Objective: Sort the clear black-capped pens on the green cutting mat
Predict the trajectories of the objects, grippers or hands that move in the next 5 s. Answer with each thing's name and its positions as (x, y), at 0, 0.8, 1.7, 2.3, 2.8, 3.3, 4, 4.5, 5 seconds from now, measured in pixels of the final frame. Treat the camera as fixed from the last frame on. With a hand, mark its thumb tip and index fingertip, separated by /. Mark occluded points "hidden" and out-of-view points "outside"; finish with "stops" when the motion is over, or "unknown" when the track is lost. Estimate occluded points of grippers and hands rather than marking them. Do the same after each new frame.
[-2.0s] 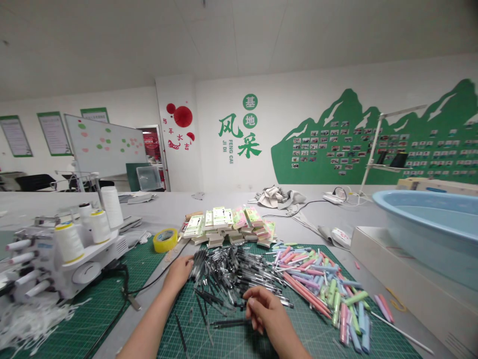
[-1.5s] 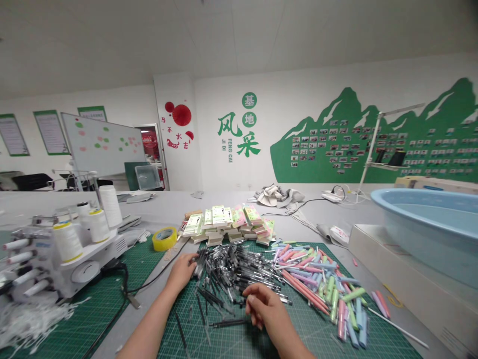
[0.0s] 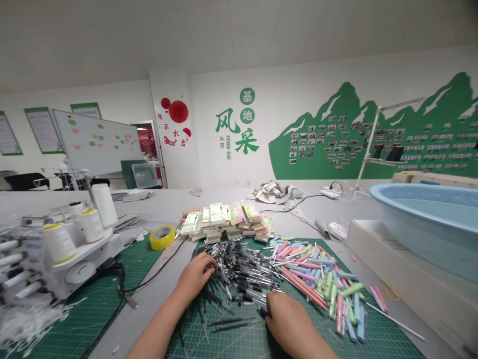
slim black pen: (230, 326) (230, 326) (228, 325) (234, 307) (238, 313) stops
left hand: (213, 270)/(217, 269) (230, 277)/(232, 277) (226, 275)/(234, 271) (224, 271)/(232, 271) (239, 276)/(242, 271) (227, 261)/(232, 262) (239, 275)/(244, 276) (228, 280)/(231, 279) (230, 278)/(232, 283)
right hand: (277, 315)/(269, 314) (257, 299)/(254, 299) (253, 322)/(246, 314) (263, 305)/(255, 303) (258, 292)/(255, 295) (252, 295)/(243, 289) (252, 299)/(247, 288) (253, 290)/(248, 288) (252, 292)/(246, 288)

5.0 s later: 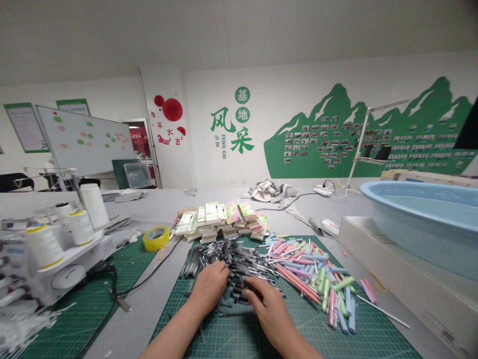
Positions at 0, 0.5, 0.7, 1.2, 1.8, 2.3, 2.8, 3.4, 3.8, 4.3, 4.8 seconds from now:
clear pen with black cap: (243, 283) (239, 279) (239, 279) (240, 282) (240, 281) (239, 280) (240, 281) (240, 282) (232, 276) (201, 254) (190, 263)
left hand: (226, 277)/(228, 281) (229, 265)/(231, 262) (232, 268)/(234, 265) (239, 276)/(241, 273) (237, 275)/(240, 272) (236, 273)/(236, 260) (236, 273)/(239, 269) (237, 276)/(239, 275) (225, 262)/(228, 259) (205, 252)/(207, 246) (189, 256)/(189, 254)
right hand: (248, 290)/(242, 286) (246, 292)/(242, 296) (246, 292)/(242, 297) (244, 294)/(244, 293) (243, 289)/(250, 294) (241, 290)/(252, 294) (243, 289)/(250, 296) (243, 286)/(244, 301) (240, 293)/(240, 300) (245, 289)/(244, 288) (247, 292)/(245, 290)

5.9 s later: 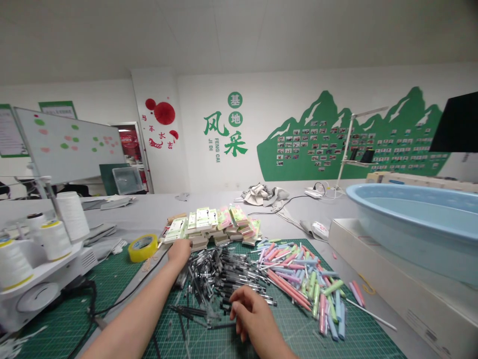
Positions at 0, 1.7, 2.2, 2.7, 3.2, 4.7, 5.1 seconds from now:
right hand: (235, 305)/(232, 303) (236, 304)/(230, 302) (234, 302)/(223, 301) (237, 296)/(229, 298) (237, 298)/(233, 301) (234, 311)/(230, 304) (236, 295)/(232, 296)

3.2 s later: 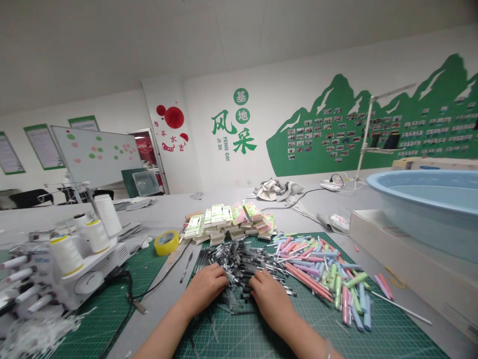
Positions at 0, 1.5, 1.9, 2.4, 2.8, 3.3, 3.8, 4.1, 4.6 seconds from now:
clear pen with black cap: hidden (220, 263) (224, 263) (232, 266) (238, 273) (240, 273) (240, 273) (244, 278) (246, 278)
left hand: (226, 285)/(227, 288) (220, 254)/(219, 255) (222, 255)/(220, 250) (225, 253)/(233, 259) (232, 257)/(236, 266) (237, 261)/(239, 270) (234, 259)/(240, 263) (227, 255)/(235, 256) (231, 286)/(234, 285)
right hand: (257, 288)/(253, 291) (254, 300)/(250, 293) (255, 285)/(252, 286) (250, 280)/(249, 279) (247, 283)/(246, 283) (247, 284)/(245, 285) (246, 281)/(245, 282) (248, 278)/(247, 279) (252, 275)/(250, 276)

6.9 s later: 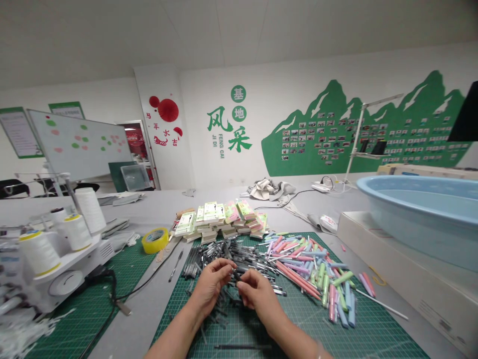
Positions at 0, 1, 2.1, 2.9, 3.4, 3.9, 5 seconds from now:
left hand: (232, 266)/(233, 265) (232, 267)/(236, 266) (230, 269)/(233, 270) (234, 263)/(237, 263) (229, 273)/(232, 273) (234, 273)/(240, 270) (224, 256)/(229, 257)

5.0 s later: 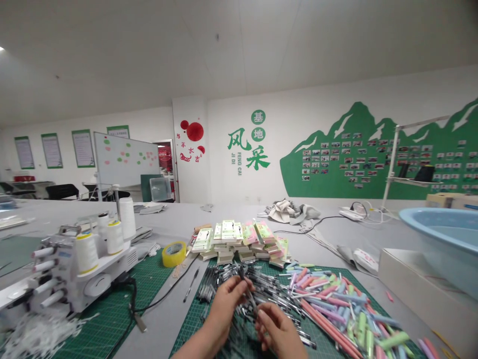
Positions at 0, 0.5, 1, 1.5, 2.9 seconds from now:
clear pen with black cap: (190, 285) (192, 281) (193, 277) (203, 283) hidden
clear pen with black cap: (251, 298) (210, 275) (204, 284) hidden hidden
left hand: (244, 281)/(249, 284) (208, 272)/(208, 275) (193, 278)/(193, 280) (203, 275)/(205, 275) (223, 284)/(226, 284)
right hand: (259, 309)/(256, 312) (266, 312)/(261, 309) (276, 339)/(266, 337) (280, 350)/(266, 340) (283, 355)/(271, 344)

